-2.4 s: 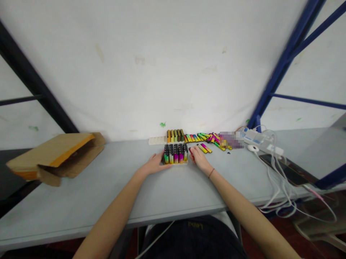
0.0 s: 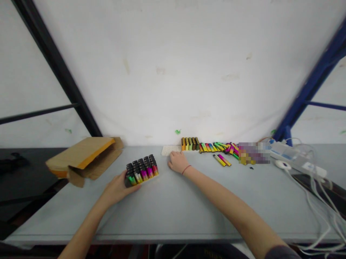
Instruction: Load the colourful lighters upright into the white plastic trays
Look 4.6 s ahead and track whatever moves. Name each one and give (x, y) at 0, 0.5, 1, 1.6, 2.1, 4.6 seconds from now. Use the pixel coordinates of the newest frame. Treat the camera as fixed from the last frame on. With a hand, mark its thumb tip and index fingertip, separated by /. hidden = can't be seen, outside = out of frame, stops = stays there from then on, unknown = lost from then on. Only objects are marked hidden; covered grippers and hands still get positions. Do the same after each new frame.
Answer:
white tray filled with lighters: hidden (154, 153) (168, 145) (172, 143) stops
white plastic slotted tray: (171, 150) (194, 167) (198, 164) (199, 164) (197, 164) (197, 169)
right hand: (168, 162)/(170, 159) (197, 175)/(197, 176) (201, 170)/(201, 172) (202, 171)/(200, 172) (211, 162)/(208, 161) (209, 155)/(208, 157)

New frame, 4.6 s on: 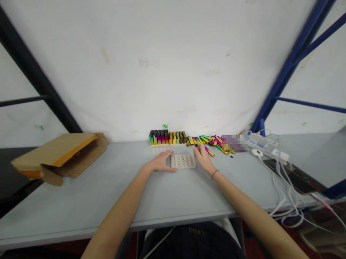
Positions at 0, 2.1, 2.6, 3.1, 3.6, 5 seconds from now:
yellow gradient lighter: (198, 147) (173, 150) stops
magenta and yellow lighter: (209, 151) (199, 152) (202, 153) (204, 152) hidden (174, 154)
right hand: (194, 147)/(194, 149) (198, 145)/(199, 156) (202, 148)/(202, 156) (205, 145)/(203, 155) unknown

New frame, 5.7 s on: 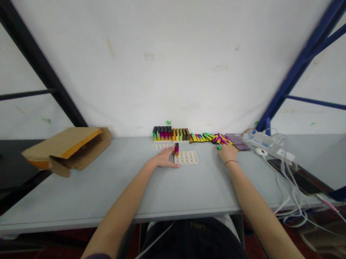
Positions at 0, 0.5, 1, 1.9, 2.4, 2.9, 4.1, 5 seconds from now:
green and yellow lighter: (220, 147) (205, 149) (206, 149) (209, 148) (209, 148) hidden (177, 152) (177, 152)
left hand: (179, 168)/(178, 149) (179, 168)/(177, 149) (179, 168)/(177, 150) (179, 168)/(177, 149) (179, 168)/(178, 149) (179, 168)/(178, 149) (177, 168)/(177, 150) (207, 161)/(202, 163)
right hand: (221, 150)/(222, 149) (203, 144)/(203, 149) unknown

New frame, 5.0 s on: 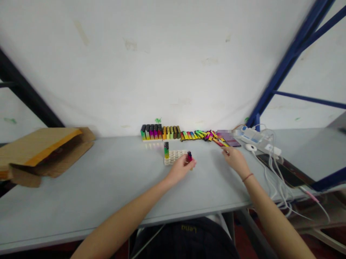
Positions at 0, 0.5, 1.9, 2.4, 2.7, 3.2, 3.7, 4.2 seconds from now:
magenta and yellow lighter: (190, 159) (192, 162) (197, 166) (196, 166) (195, 166) (192, 164) (192, 164) (186, 158)
small black lighter part: (225, 153) (225, 153) (200, 164) (198, 163) (199, 164) hidden hidden hidden
left hand: (198, 161)/(193, 163) (198, 162)/(196, 165) (200, 169)/(201, 168) (200, 168)/(201, 167) (199, 168)/(200, 166) (195, 166)/(196, 161) (195, 164)/(196, 161) (191, 155)/(190, 155)
right hand: (220, 153)/(217, 151) (228, 153)/(225, 150) (201, 165)/(196, 166) (199, 163)/(196, 163) (200, 166)/(195, 164) (208, 147)/(207, 144) (205, 143)/(206, 142) (205, 144)/(206, 141)

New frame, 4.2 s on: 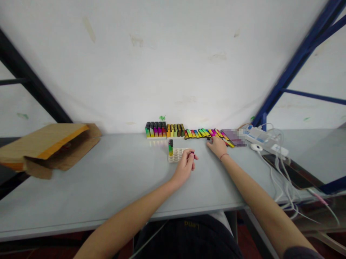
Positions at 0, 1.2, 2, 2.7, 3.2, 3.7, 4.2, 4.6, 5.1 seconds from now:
magenta and yellow lighter: (191, 155) (192, 152) (190, 150) (189, 151) (189, 152) (190, 151) (189, 149) (187, 148) (201, 144)
left hand: (196, 152)/(195, 153) (195, 151)/(195, 149) (193, 149)/(193, 147) (192, 146)/(191, 144) (191, 147)/(191, 144) (192, 148)/(191, 145) (192, 147)/(191, 144) (187, 143)/(187, 139) (180, 144)/(181, 139)
right hand: (209, 142)/(211, 139) (194, 156)/(194, 155) (190, 152)/(193, 153) (191, 145)/(188, 148) (192, 147)/(189, 150) (193, 148)/(192, 152) (191, 149)/(190, 153) (185, 146)/(185, 149) (205, 130)/(198, 143)

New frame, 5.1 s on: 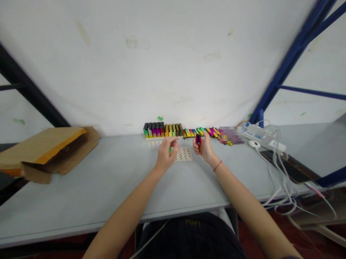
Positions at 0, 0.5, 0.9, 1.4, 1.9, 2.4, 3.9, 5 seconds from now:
white plastic slotted tray: (182, 154) (182, 154) (182, 154) (182, 154) (182, 154) (182, 154) (167, 161) (177, 156)
magenta and yellow lighter: (198, 142) (201, 145) (201, 144) (200, 145) (195, 147) (195, 147) (169, 152) (170, 152)
yellow gradient lighter: (227, 142) (227, 142) (227, 142) (227, 142) (227, 142) (227, 142) (227, 142) (202, 143)
left hand: (177, 143)/(178, 139) (161, 137)/(165, 139) (160, 136)/(165, 140) (161, 137)/(166, 140) (169, 143)/(172, 143) (172, 146)/(172, 145) (170, 164)/(171, 151) (170, 163)/(169, 148)
right hand: (202, 129)/(195, 142) (201, 136)/(201, 146) (201, 135)/(201, 146) (200, 135)/(200, 147) (198, 134)/(191, 146) (194, 135)/(192, 147) (168, 156)/(173, 148) (206, 146)/(204, 146)

